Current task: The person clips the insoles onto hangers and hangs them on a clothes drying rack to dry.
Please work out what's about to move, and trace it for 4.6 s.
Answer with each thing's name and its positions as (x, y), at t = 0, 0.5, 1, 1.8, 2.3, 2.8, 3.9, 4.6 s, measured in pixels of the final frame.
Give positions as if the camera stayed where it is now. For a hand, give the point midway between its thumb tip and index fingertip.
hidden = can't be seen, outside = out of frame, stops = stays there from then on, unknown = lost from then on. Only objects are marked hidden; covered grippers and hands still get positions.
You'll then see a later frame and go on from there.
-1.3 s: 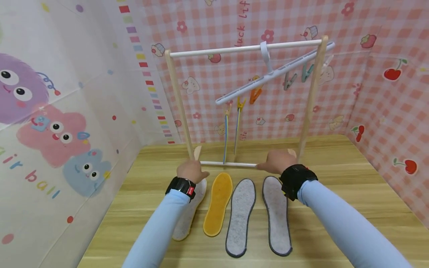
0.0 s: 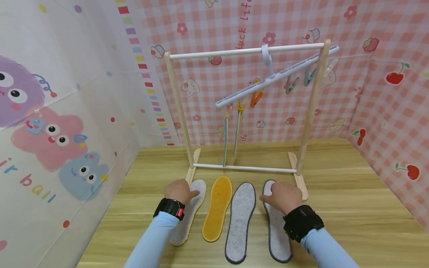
yellow and light grey insole: (188, 213) (189, 212) (189, 211) (188, 210) (188, 211) (189, 208) (193, 191) (198, 179)
left hand: (193, 191) (192, 196) (192, 197) (192, 194) (192, 193) (191, 189) (192, 177) (199, 168)

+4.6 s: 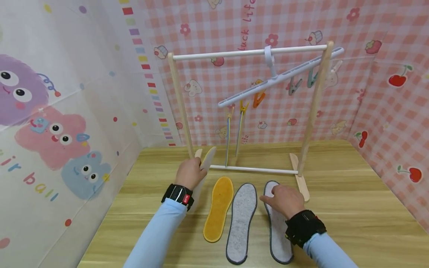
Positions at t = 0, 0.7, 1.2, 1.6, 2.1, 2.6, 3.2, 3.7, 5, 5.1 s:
yellow and light grey insole: (200, 179) (214, 166) (224, 161) (231, 157) (238, 152) (241, 145) (243, 140) (245, 135) (245, 128) (245, 127)
left hand: (201, 168) (212, 160) (222, 156) (228, 153) (235, 146) (238, 140) (240, 138) (242, 136) stops
right hand: (264, 194) (266, 191) (267, 183) (269, 170) (270, 159) (268, 139) (263, 118) (257, 109) (252, 101) (252, 100)

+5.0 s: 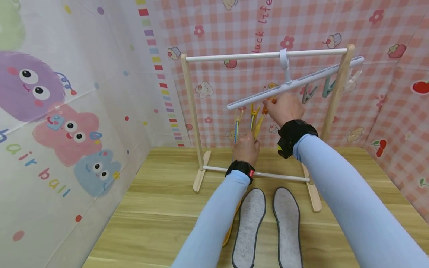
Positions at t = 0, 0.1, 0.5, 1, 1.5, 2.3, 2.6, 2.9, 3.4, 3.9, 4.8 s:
yellow and light grey insole: (257, 132) (257, 132) (257, 130) (257, 129) (265, 134) stops
left hand: (252, 138) (251, 139) (251, 138) (253, 135) (257, 136) (248, 144) (245, 147) (245, 149) (241, 153) (237, 156) (230, 176)
right hand: (265, 105) (264, 104) (264, 104) (264, 104) (264, 110) (274, 122) (277, 125) (279, 129) (282, 137) (283, 141) (282, 167)

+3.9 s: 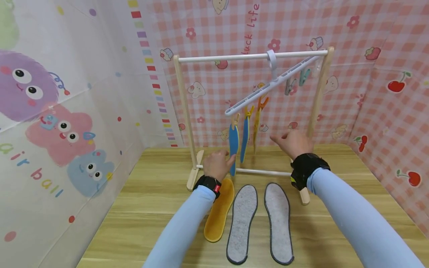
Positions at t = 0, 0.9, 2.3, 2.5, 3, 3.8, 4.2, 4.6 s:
yellow insole: (220, 209) (220, 209) (222, 209) (222, 209) (222, 207) (221, 202) (223, 198) (227, 191)
left hand: (230, 153) (223, 174) (221, 194) (221, 194) (222, 191) (219, 189) (219, 186) (221, 184)
right hand: (272, 138) (272, 163) (268, 183) stops

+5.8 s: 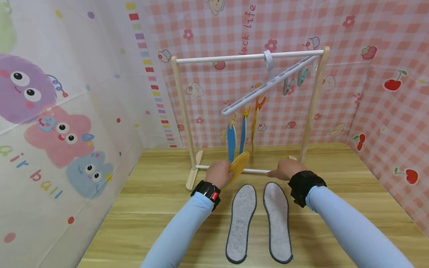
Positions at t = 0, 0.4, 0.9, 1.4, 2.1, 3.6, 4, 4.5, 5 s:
yellow insole: (235, 168) (238, 163) (241, 158) (242, 154) (245, 151) (246, 147) (247, 146) (247, 143) (249, 136)
pale blue clip hanger: (273, 80) (273, 80) (273, 80) (273, 80) (273, 80) (274, 82) (270, 83) (253, 85) (247, 87)
left hand: (229, 170) (231, 167) (235, 163) (237, 160) (240, 154) (240, 152) (242, 150) (242, 146) (243, 140)
right hand: (270, 175) (270, 167) (272, 155) (274, 137) (277, 114) (279, 88) (274, 91) (262, 97) (259, 97)

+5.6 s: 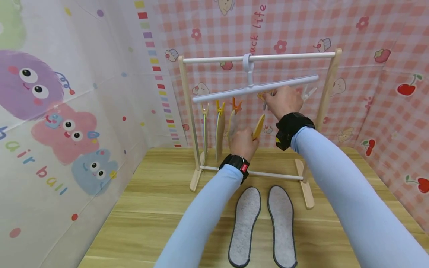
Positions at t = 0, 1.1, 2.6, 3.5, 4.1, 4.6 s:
yellow insole: (257, 132) (260, 125) (268, 128) stops
left hand: (252, 137) (256, 128) (251, 142) (238, 149) (229, 148) (225, 155)
right hand: (264, 100) (263, 100) (269, 112) (274, 123) (276, 132) (281, 146)

